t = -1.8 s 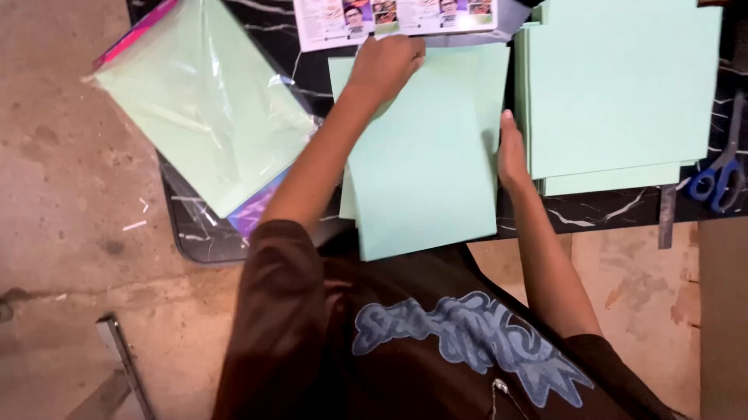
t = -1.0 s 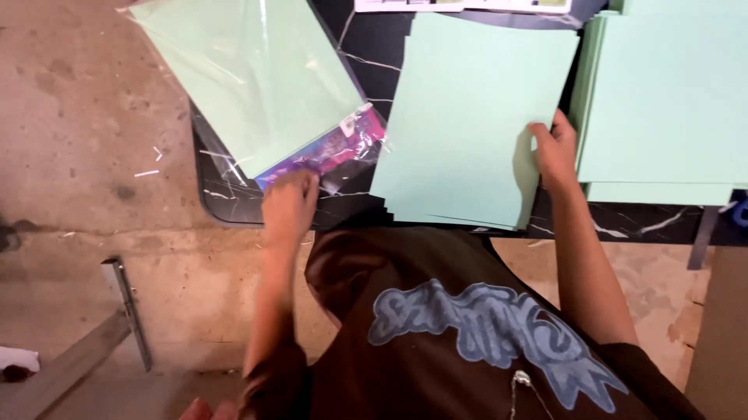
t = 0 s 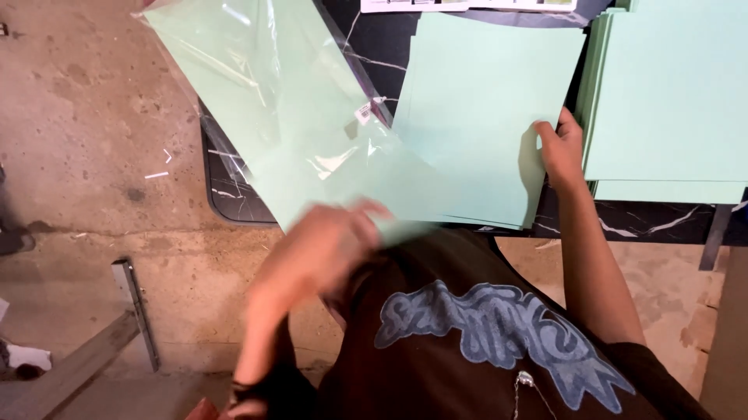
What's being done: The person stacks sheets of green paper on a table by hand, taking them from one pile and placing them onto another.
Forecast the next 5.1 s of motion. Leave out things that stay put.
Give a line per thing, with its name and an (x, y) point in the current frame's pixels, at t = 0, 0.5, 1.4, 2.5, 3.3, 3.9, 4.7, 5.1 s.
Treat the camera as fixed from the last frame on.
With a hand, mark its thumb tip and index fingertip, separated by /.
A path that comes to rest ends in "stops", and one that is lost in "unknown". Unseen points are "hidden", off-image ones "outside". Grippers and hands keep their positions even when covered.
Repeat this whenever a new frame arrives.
green paper sheet: (333, 157) (489, 155) (480, 121) (480, 121) hidden hidden hidden hidden
green paper sheet: hidden (259, 61) (259, 61) (438, 220) (473, 133) (467, 122) stops
green paper sheet: hidden hidden hidden (261, 54) (261, 54) (261, 54) (266, 46) (280, 62)
left hand: (369, 232)/(373, 254) (474, 61)/(484, 59) (329, 170)/(322, 154) (456, 256)/(459, 255) (485, 58)/(487, 25) (318, 149)/(317, 133) (318, 127)/(320, 124) (335, 142)/(334, 132)
right hand: (539, 122)/(536, 110) (564, 111)/(529, 115) (542, 119)/(538, 107) (533, 124)/(527, 114) (523, 126)/(526, 112) (527, 120)/(525, 108) stops

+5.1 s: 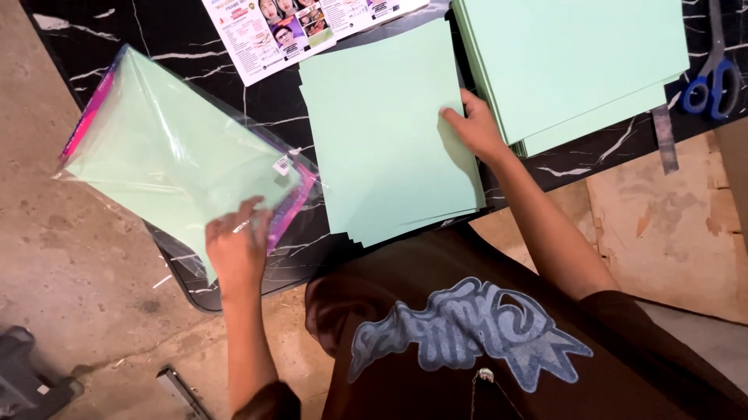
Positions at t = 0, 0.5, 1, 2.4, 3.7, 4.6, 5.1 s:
green paper sheet: (185, 169) (372, 184) (393, 139) (391, 131) hidden hidden hidden
green paper sheet: hidden (172, 151) (172, 151) (182, 164) (397, 137) stops
left hand: (266, 211)/(261, 202) (373, 82)/(396, 51) (371, 51)/(369, 23) (260, 219)/(234, 202) (316, 116)/(303, 88) (256, 241)/(225, 226) (251, 235)/(245, 231)

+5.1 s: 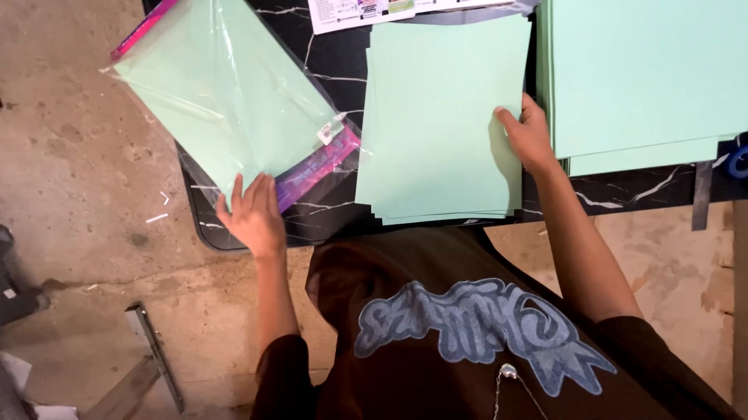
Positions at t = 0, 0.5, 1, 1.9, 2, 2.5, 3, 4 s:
green paper sheet: (228, 93) (356, 210) (460, 138) (449, 119) (449, 119) (449, 119) (449, 119) hidden
green paper sheet: hidden (234, 85) (234, 85) (234, 85) (234, 85) (244, 84) (425, 245) (448, 116)
left hand: (270, 181)/(266, 176) (352, 235)/(357, 231) (433, 57)/(422, 39) (301, 207)/(278, 191) (305, 207)/(286, 189) (295, 170)/(291, 172) (378, 284)/(376, 273) (346, 154)/(333, 128)
right hand: (498, 110)/(497, 97) (496, 107)/(495, 94) (495, 111)/(497, 97) (508, 119)/(503, 100) (511, 116)/(507, 99) (510, 108)/(508, 96) (497, 115)/(506, 103) (484, 121)/(492, 100)

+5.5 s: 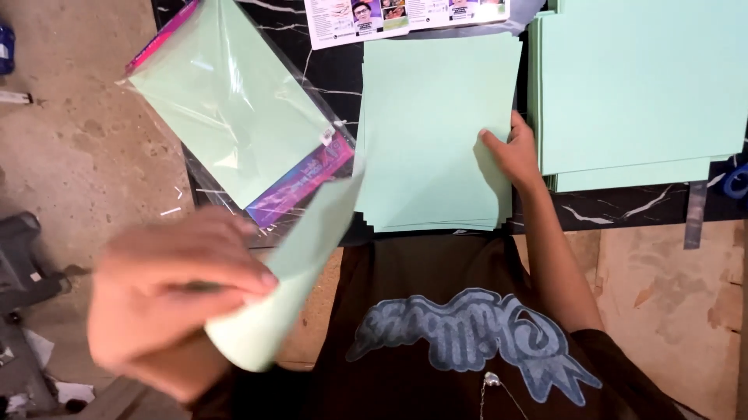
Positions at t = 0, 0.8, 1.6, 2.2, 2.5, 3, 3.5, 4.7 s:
green paper sheet: (292, 268) (437, 137) (436, 132) (436, 132) hidden hidden hidden hidden
green paper sheet: (231, 99) (231, 99) (230, 108) (338, 220) (455, 208) (435, 132) stops
left hand: (258, 278)/(271, 263) (396, 65)/(398, 39) (283, 198)/(267, 183) (349, 264)/(356, 261) (407, 129)/(410, 127) (399, 58)/(395, 58) (359, 94)/(343, 70) (292, 197)/(268, 179)

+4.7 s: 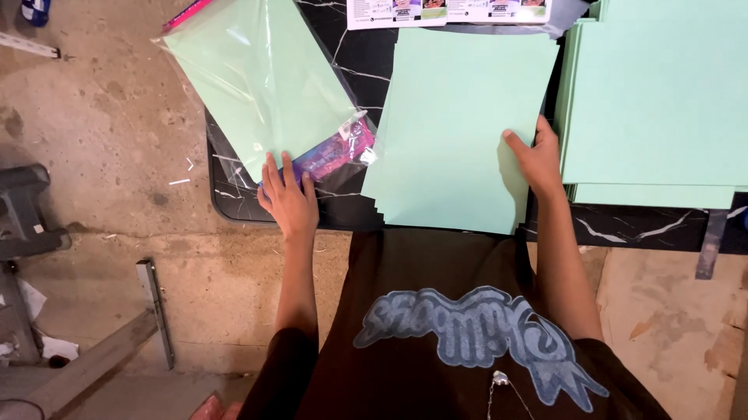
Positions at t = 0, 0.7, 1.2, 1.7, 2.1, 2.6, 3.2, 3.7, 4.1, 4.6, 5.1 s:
green paper sheet: (259, 77) (283, 96) (436, 169) (459, 135) (471, 132) (471, 132) (471, 132) (471, 132) hidden hidden hidden
green paper sheet: hidden hidden (266, 64) (266, 64) (266, 64) (271, 84) (270, 81) (418, 167) (459, 137) (466, 128) (466, 128)
left hand: (304, 176)/(284, 154) (296, 185)/(299, 188) (406, 61)/(403, 60) (413, 52)/(412, 26) (302, 175)/(294, 146) (309, 182)/(291, 155) (277, 171)/(270, 144) (386, 76)/(405, 62) (435, 54)/(449, 45) (267, 161)/(271, 140) (290, 173)/(280, 162)
right hand: (507, 132)/(515, 115) (509, 130)/(517, 113) (513, 135)/(518, 116) (505, 137)/(513, 120) (522, 133)/(518, 120) (523, 132)/(519, 121) (525, 128)/(520, 115) (522, 135)/(523, 117) (535, 129)/(537, 123) (518, 137)/(520, 118) (519, 132)/(519, 114)

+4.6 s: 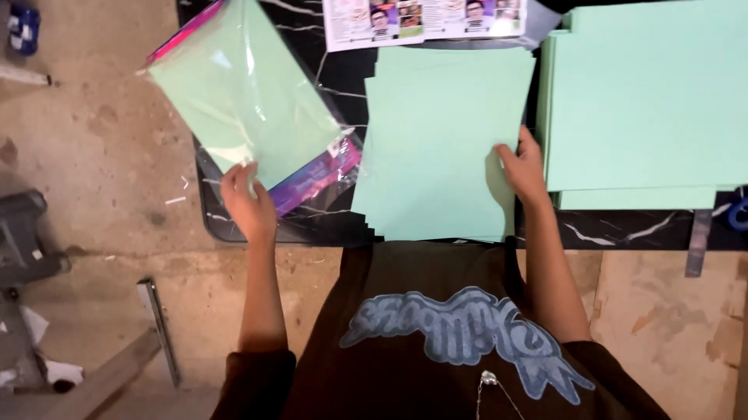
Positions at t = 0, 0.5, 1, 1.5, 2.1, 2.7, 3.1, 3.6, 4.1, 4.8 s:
stack of green paper: (444, 145) (444, 145) (444, 145) (444, 145) (446, 146) (482, 105) (496, 154) (518, 120) (503, 132) (505, 109)
green paper sheet: (245, 91) (240, 108) (269, 179) (408, 162) hidden hidden hidden hidden hidden hidden
left hand: (252, 185)/(255, 164) (277, 195)/(266, 185) (293, 246)/(298, 243) (374, 74)/(368, 72) (364, 64)/(348, 54) (410, 107)/(400, 95) (430, 129)/(386, 48) (426, 100)/(422, 87) (435, 93)/(396, 26) (413, 97)/(398, 74)
right hand: (497, 145)/(498, 127) (498, 141)/(496, 123) (498, 138)/(498, 122) (525, 123)/(503, 133) (501, 146)/(521, 104) (538, 131)/(555, 112) (542, 152)/(613, 96) (583, 122)/(588, 103) (569, 123)/(676, 97) (555, 131)/(604, 103)

